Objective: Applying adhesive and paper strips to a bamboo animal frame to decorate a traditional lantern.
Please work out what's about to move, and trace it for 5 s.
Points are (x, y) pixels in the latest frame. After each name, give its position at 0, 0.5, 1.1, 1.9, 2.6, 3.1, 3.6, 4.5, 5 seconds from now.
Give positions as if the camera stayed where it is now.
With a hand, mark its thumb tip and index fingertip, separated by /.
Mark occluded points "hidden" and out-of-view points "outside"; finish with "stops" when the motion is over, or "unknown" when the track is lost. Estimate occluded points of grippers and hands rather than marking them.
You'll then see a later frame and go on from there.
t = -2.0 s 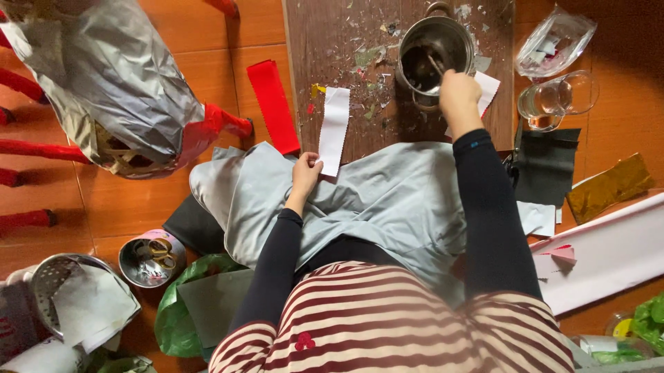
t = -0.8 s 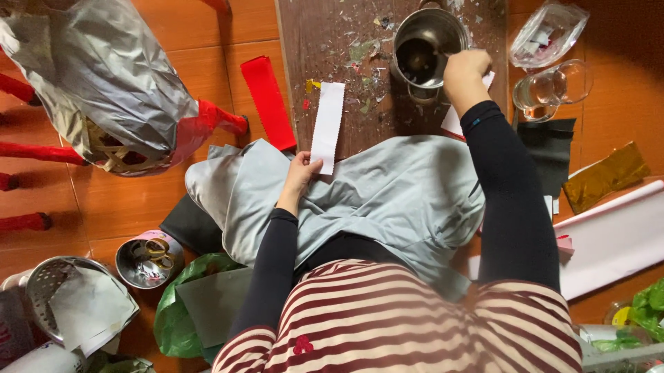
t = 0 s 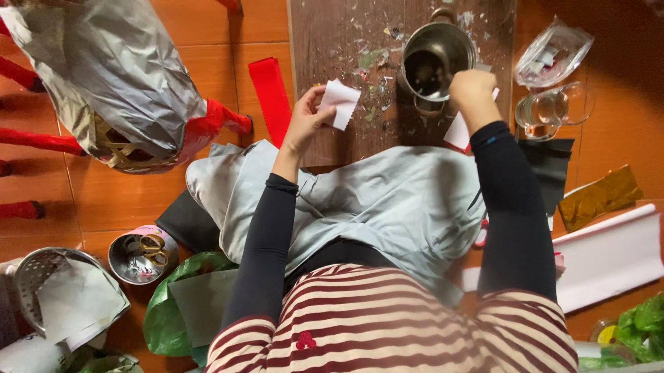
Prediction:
white-backed red serrated paper strip: (339, 103) (337, 117) (337, 120) (341, 117) (337, 122) stops
wooden glue sticks: (444, 73) (441, 94) (351, 123) (353, 183) (356, 109) (347, 95) (350, 140) (458, 97) (458, 97)
left hand: (334, 109)/(332, 94) (334, 145)/(335, 142) (340, 152)/(342, 149) (333, 149)/(340, 149) (323, 143)/(340, 145) (327, 145)/(339, 148) (328, 156)/(329, 145) (332, 162)/(332, 158) (332, 165)/(334, 161)
right hand: (462, 93)/(464, 88) (455, 116)/(447, 115) (368, 146)/(365, 128) (381, 210)/(373, 190) (380, 144)/(373, 119) (369, 128)/(364, 103) (376, 161)/(367, 143) (371, 130)/(362, 122) (345, 139)/(332, 121)

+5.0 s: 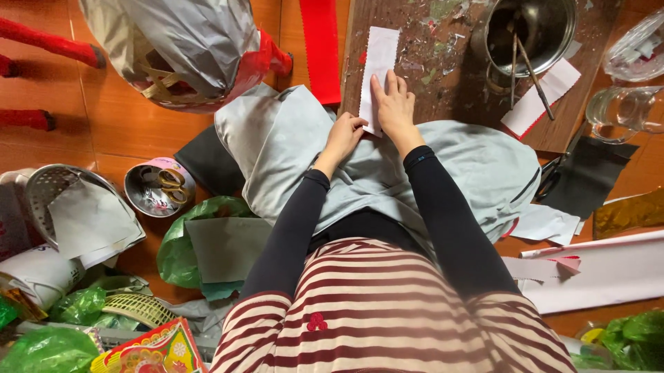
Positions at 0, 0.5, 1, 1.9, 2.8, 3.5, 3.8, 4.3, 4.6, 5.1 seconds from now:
white-backed red serrated paper strip: (378, 77) (380, 80) (380, 79) (374, 82) (373, 78) (374, 72) (377, 64) (402, 69) (383, 86) (299, 103)
left hand: (363, 129)/(366, 124) (363, 129)/(367, 125) (363, 128)/(367, 125) (358, 128)/(362, 125) (358, 127)/(362, 122) (359, 121)/(362, 117) (360, 113)/(360, 110) (370, 99)/(375, 93) (356, 95)/(361, 89) (281, 100)/(281, 92)
right hand: (383, 101)/(373, 77) (387, 110)/(380, 96) (382, 103)/(387, 91) (476, 56)/(477, 57) (381, 94)/(380, 89) (564, 18)/(568, 18) (511, 31)/(522, 21) (413, 81)/(419, 77) (403, 44)/(406, 38) outside

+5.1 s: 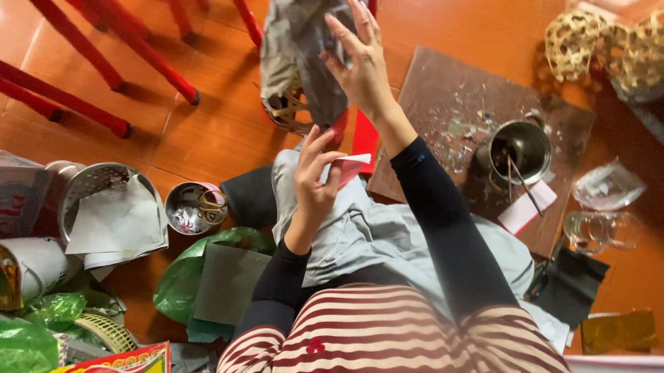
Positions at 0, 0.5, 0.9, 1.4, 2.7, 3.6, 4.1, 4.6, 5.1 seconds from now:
white-backed red serrated paper strip: (351, 166) (357, 167) (356, 170) (355, 140) (310, 146) (328, 130) (325, 134) (318, 135) (301, 143)
paper-covered bamboo animal frame: (303, 57) (303, 57) (308, 48) (309, 50) (326, 78) stops
left hand: (338, 162)/(342, 155) (345, 146)/(345, 139) (350, 144)/(346, 141) (349, 144)/(347, 139) (266, 159)/(265, 152) (273, 104)/(276, 91) (276, 100)/(282, 98) (268, 103)/(275, 93) (258, 105)/(257, 89)
right hand: (328, 54)/(330, 17) (342, 44)/(336, 33) (287, 24)/(298, 13) (317, 3)/outside (371, 138)/(368, 132) (374, 109)/(370, 107) (373, 111)/(368, 112) (373, 109)/(373, 85) (382, 102)/(374, 83)

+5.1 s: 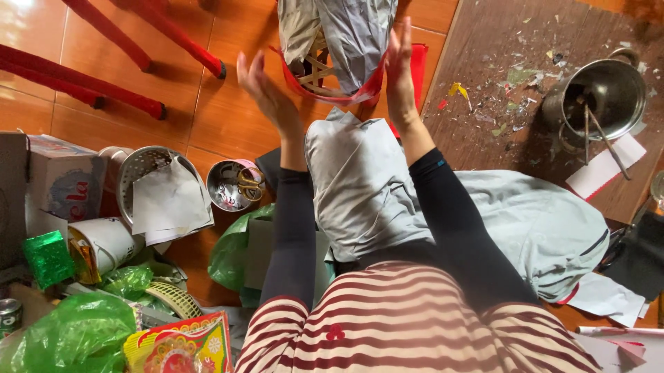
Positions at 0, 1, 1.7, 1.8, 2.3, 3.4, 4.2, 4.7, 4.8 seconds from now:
stack of red strips with pale backs: (417, 78) (417, 78) (417, 78) (397, 81) (379, 87) (451, 164) (486, 185) (503, 196) (503, 196)
white-backed red serrated paper strip: hidden hidden hidden hidden hidden (472, 171) (470, 171) (446, 149) (446, 150)
left hand: (261, 75)/(259, 52) (260, 83)/(249, 56) (359, 152)/(358, 144) (378, 147)/(378, 141) (392, 141)/(370, 132) (446, 200)/(453, 178) (441, 183)/(442, 171) (432, 170)/(430, 163) (433, 171)/(432, 163)
right hand: (410, 51)/(402, 19) (375, 38)/(380, 7) (489, 206)/(474, 189) (497, 223)/(482, 202) (508, 223)/(497, 206) (467, 174)/(464, 166) (592, 154)/(618, 130) (597, 160)/(593, 149) (602, 173)/(596, 159)

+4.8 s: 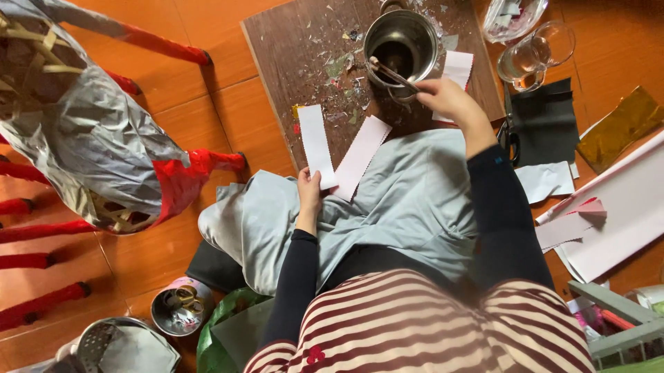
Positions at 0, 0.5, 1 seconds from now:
wooden glue sticks: (396, 76) (345, 146) (340, 169)
left hand: (318, 168)/(315, 163) (325, 167)/(325, 161) (332, 172)/(337, 171)
right hand: (417, 96)/(410, 88) (370, 165)/(360, 150) (368, 191)/(353, 176)

